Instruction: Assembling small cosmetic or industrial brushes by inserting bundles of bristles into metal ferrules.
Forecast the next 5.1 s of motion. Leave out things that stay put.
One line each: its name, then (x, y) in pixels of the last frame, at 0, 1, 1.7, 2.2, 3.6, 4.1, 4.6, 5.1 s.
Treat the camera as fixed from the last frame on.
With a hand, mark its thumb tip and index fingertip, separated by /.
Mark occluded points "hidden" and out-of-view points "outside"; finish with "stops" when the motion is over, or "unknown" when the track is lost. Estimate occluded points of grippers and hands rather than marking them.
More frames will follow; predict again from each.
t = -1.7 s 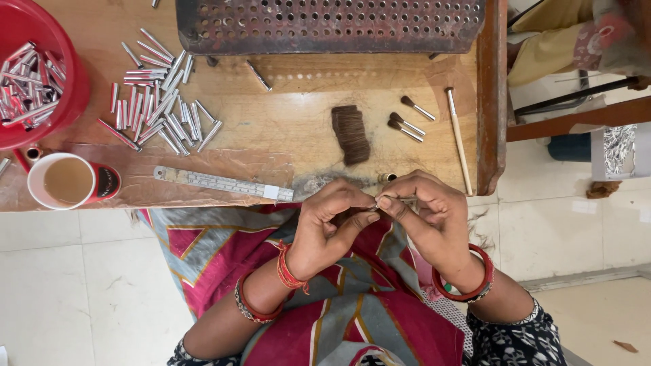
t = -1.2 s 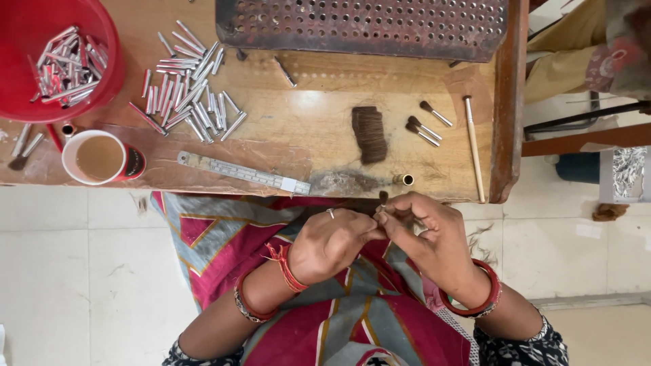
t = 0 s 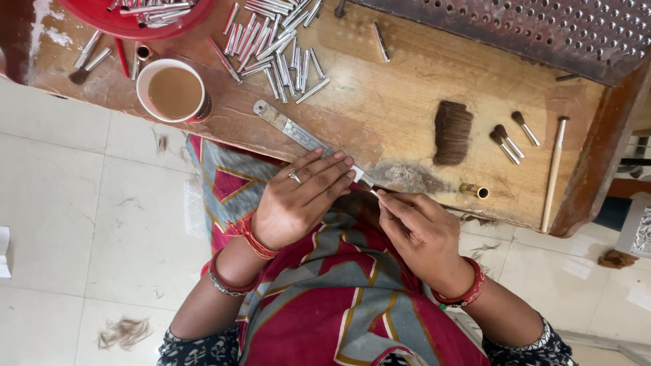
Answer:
small brush head with silver ferrule: (370, 188) (532, 130) stops
small steel ruler: (308, 141) (290, 147) stops
small brass shaping cup: (476, 191) (476, 191) (476, 191) (476, 191) (476, 191) (476, 191) (476, 191) (493, 195)
small tuft of brown bristles: hidden hidden hidden hidden (433, 207) (447, 219) (457, 234) (498, 204)
left hand: (332, 197)/(350, 173) (443, 164)/(456, 139) (444, 184)/(476, 127) (442, 182)/(472, 132) (423, 210)/(425, 192) (434, 226)/(436, 223) (442, 237)/(443, 239) (482, 205)/(487, 183)
right hand: (383, 209)/(382, 193) (473, 210)/(482, 191) (453, 207)/(455, 199) (457, 206)/(454, 196) (444, 225)/(444, 209) (448, 238)/(455, 225) (474, 242)/(476, 232) (505, 209)/(507, 200)

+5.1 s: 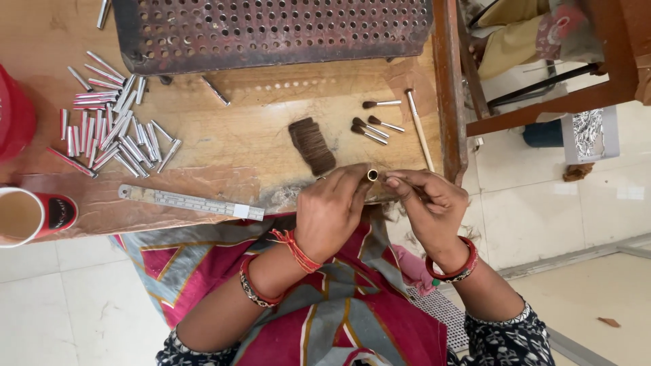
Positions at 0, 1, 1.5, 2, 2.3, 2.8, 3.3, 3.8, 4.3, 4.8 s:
small tuft of brown bristles: (387, 180) hidden hidden hidden hidden (372, 182) (371, 183) (370, 215) (371, 214) (368, 234)
left hand: (368, 188)/(362, 168) (359, 197)/(364, 173) (364, 199)/(365, 168) (375, 195)/(362, 173) (375, 196)/(361, 175) (361, 191)/(360, 176) (366, 195)/(360, 176) (358, 217)/(367, 219) (354, 218)/(356, 217) (362, 231)/(361, 230)
right hand: (394, 182)/(392, 173) (377, 205)/(383, 173) (376, 195)/(378, 171) (378, 197)/(374, 174) (378, 195)/(374, 175) (373, 200)/(373, 169) (376, 184)/(376, 174) (380, 217)/(377, 209) (401, 224)/(397, 218) (378, 242)/(379, 216)

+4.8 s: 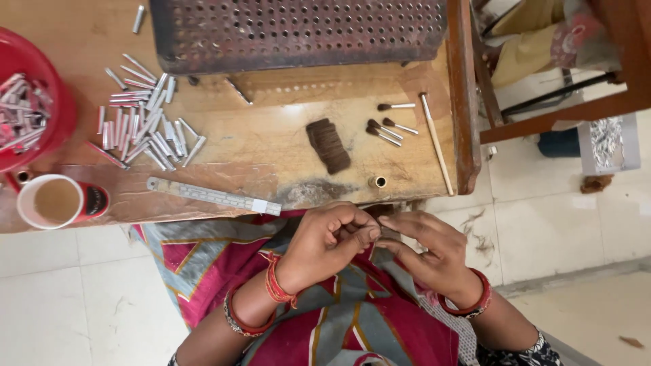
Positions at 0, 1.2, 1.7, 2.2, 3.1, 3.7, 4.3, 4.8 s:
silver metal ferrule: (189, 128) hidden (350, 212) (368, 228) (359, 220) (359, 220) (362, 221) (367, 220)
small tuft of brown bristles: (379, 234) (365, 228) (369, 223) (376, 230) (364, 221) (377, 225) (378, 223) hidden
left hand: (374, 231)/(373, 230) (201, 138)/(203, 129) (350, 224)/(352, 202) (353, 219)/(354, 211) (347, 217)/(344, 209) (349, 221)/(343, 211) (351, 222)/(349, 213) (352, 221)/(350, 213)
right hand: (389, 243)/(391, 217) (379, 229)/(377, 219) (384, 231)/(383, 222) (381, 236)/(385, 226) (372, 227)/(366, 209) (376, 242)/(380, 210) (376, 238)/(381, 213) (367, 236)/(373, 209)

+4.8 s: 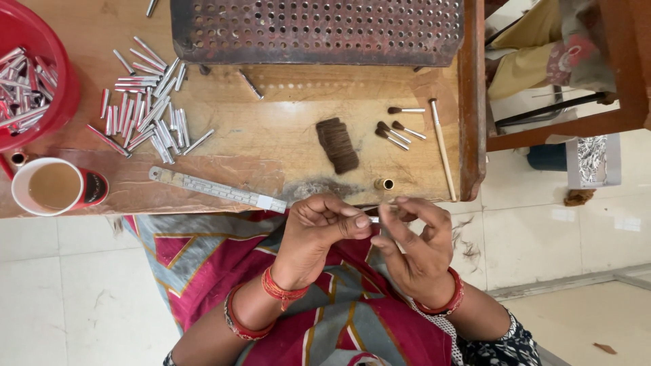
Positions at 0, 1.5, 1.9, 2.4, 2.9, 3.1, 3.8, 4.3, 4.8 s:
silver metal ferrule: (372, 219) (353, 194) (353, 185) (367, 203) (373, 208) (374, 207) (351, 212) (302, 208) (293, 209)
thin wooden stick with metal tip: (444, 149) (401, 223) (443, 165) (461, 139) stops
small tuft of brown bristles: hidden (335, 182) hidden hidden hidden hidden (346, 205) (292, 207) (284, 207)
left hand: (356, 220)/(354, 212) (345, 199)/(340, 186) (349, 194)/(349, 179) (369, 214)/(367, 201) (370, 217)/(369, 205) (370, 217)/(369, 205) (338, 259)/(346, 242) (265, 216)/(256, 199) (268, 218)/(261, 201)
right hand: (371, 235)/(379, 208) (385, 219)/(379, 202) (442, 176)/(442, 152) (379, 208)/(378, 197) (380, 200)/(384, 197) (379, 203)/(384, 198) (358, 219)/(357, 208) (317, 218)/(309, 206) (309, 220)/(300, 210)

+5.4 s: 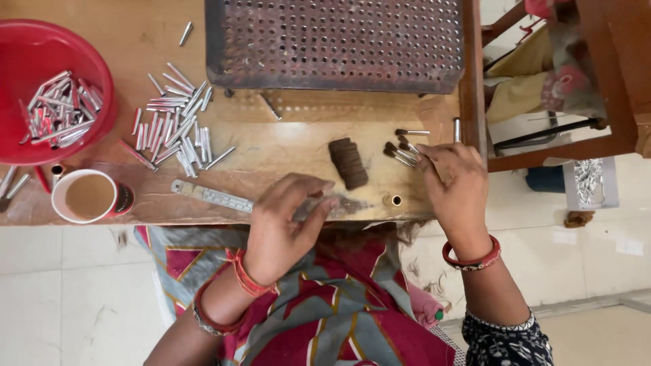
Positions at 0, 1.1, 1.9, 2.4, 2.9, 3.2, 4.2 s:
silver metal ferrule: (414, 149) (420, 136) stops
small brass shaping cup: (395, 200) (395, 200) (395, 200) (395, 200) (395, 200) (395, 200) (410, 200)
small tuft of brown bristles: hidden hidden (367, 210) (352, 212) (375, 224) (377, 233) (411, 200)
left hand: (331, 203)/(325, 185) (362, 201)/(368, 143) (356, 185)/(370, 143) (340, 215)/(335, 198) (363, 234)/(365, 231) (373, 240)/(373, 243) (395, 209)/(407, 191)
right hand: (421, 163)/(422, 148) (375, 219)/(372, 210) (374, 221)/(372, 212) (372, 230)/(365, 217) (379, 246)/(379, 227) (390, 247)/(387, 232) (418, 209)/(418, 195)

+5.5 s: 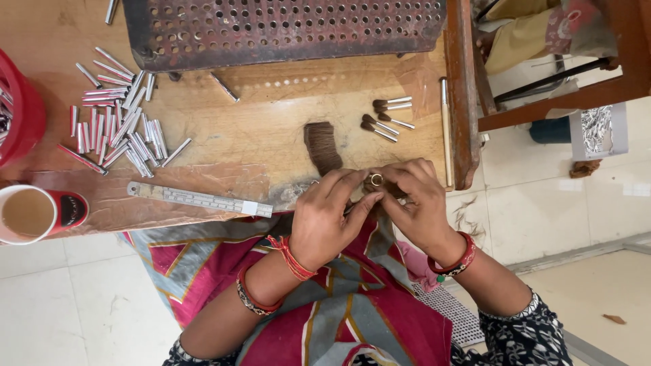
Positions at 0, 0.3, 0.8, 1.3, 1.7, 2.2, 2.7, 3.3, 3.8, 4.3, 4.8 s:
silver metal ferrule: (150, 86) (150, 86) (150, 86) (150, 86) (150, 86) (150, 86) (150, 86) (150, 86) (245, 153) (346, 224) (350, 223)
small tuft of brown bristles: hidden hidden (375, 179) (390, 182) (373, 215) (368, 212) (365, 229) (359, 227) stops
left hand: (376, 197)/(363, 174) (376, 195)/(367, 175) (366, 191)/(365, 174) (370, 203)/(361, 180) (361, 217)/(373, 219) (350, 217)/(356, 215) (357, 230)/(358, 230) (223, 161)/(220, 152) (160, 106)/(154, 94) (331, 218)/(336, 208) (335, 216)/(337, 210)
right hand: (384, 192)/(382, 172) (382, 193)/(381, 173) (376, 193)/(376, 168) (395, 179)/(394, 171) (385, 216)/(381, 208) (391, 216)/(387, 210) (372, 239)/(368, 218) (378, 227)/(371, 216) (372, 227)/(365, 216) (368, 226)/(369, 217) (363, 228)/(364, 216)

